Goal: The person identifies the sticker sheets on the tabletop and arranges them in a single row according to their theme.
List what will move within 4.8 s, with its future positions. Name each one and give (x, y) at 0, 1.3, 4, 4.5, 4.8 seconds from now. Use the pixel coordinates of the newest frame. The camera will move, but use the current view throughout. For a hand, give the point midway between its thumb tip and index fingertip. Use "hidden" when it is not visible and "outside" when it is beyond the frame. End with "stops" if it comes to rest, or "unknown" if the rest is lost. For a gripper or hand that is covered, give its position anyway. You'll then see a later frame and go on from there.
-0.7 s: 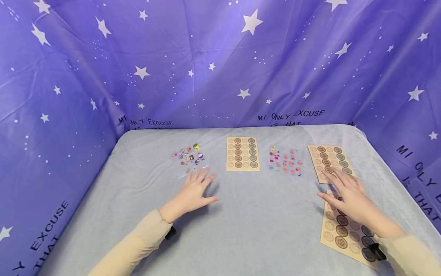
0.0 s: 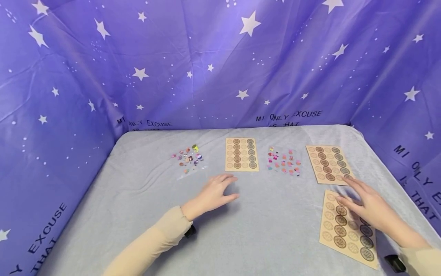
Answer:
tan sheet of round stickers: (347, 228) (347, 228) (347, 227) (341, 220) (331, 216)
left hand: (241, 188) (280, 191) (326, 211) (321, 208) (313, 205)
right hand: (345, 185) (371, 199) unknown

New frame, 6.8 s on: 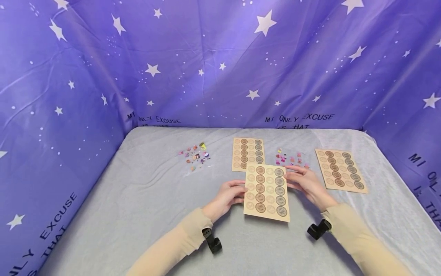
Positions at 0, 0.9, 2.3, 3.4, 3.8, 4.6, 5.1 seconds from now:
tan sheet of round stickers: (266, 191) (234, 189) (185, 190) (158, 194) (152, 195) stops
left hand: (251, 187) (221, 186) (172, 186) (144, 189) (139, 190) (137, 192) (136, 193)
right hand: (288, 172) (258, 171) (211, 175) (183, 179) (177, 180) stops

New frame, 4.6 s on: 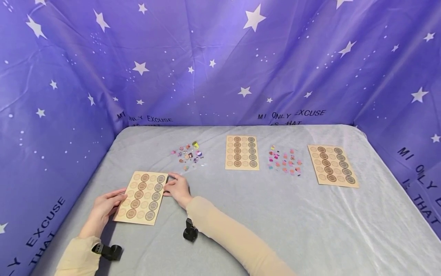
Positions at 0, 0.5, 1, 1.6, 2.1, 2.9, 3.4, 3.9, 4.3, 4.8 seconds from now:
left hand: (128, 194) (128, 195) (125, 196) (140, 183) (161, 177) (191, 170) (207, 168) (218, 163) (224, 157) (228, 153)
right hand: (167, 181) (167, 182) (166, 183) (174, 184) (195, 178) (226, 168) (242, 163) (254, 160) (257, 155) (258, 152)

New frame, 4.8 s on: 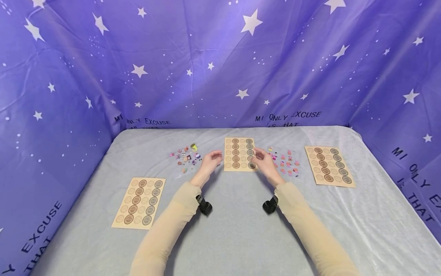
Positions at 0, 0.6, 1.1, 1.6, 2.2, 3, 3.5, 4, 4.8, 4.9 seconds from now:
tan sheet of round stickers: (240, 154) (240, 154) (240, 154) (239, 157) (239, 157) (234, 161) (230, 164) (225, 170) (211, 181) (208, 184)
left hand: (226, 155) (226, 156) (228, 157) (227, 156) (226, 157) (221, 160) (215, 164) (210, 169) (195, 181) (192, 184)
right hand: (256, 153) (258, 152) (258, 153) (261, 155) (260, 157) (256, 160) (252, 164) (247, 169) (234, 181) (231, 183)

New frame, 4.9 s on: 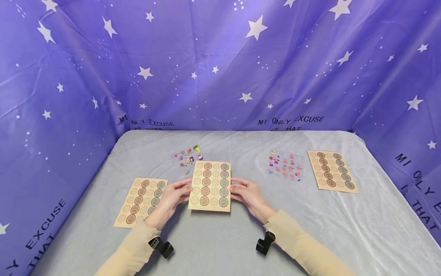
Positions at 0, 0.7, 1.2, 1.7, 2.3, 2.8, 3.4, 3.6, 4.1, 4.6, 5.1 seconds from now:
tan sheet of round stickers: (211, 186) (195, 197) (187, 202) (181, 203) stops
left hand: (195, 185) (178, 197) (169, 201) (165, 203) (164, 204) (164, 204) (178, 196) (186, 194) (204, 189) (223, 185) (239, 184)
right hand: (233, 186) (218, 196) (209, 200) (204, 202) (203, 203) (204, 205) (222, 198) (229, 196) (247, 188) (268, 186) (286, 186)

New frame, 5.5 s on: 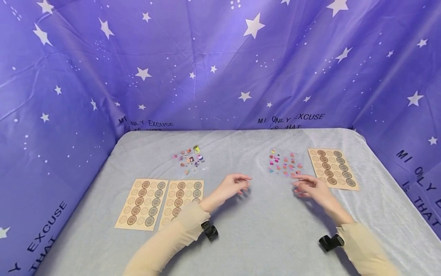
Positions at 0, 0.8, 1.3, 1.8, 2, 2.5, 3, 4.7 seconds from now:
left hand: (254, 183) (278, 179) (295, 179) (309, 177) (312, 175) (314, 174) (317, 175) (316, 177)
right hand: (299, 181) (323, 177) (340, 172) (348, 167) (350, 165) (353, 162) (355, 160) unknown

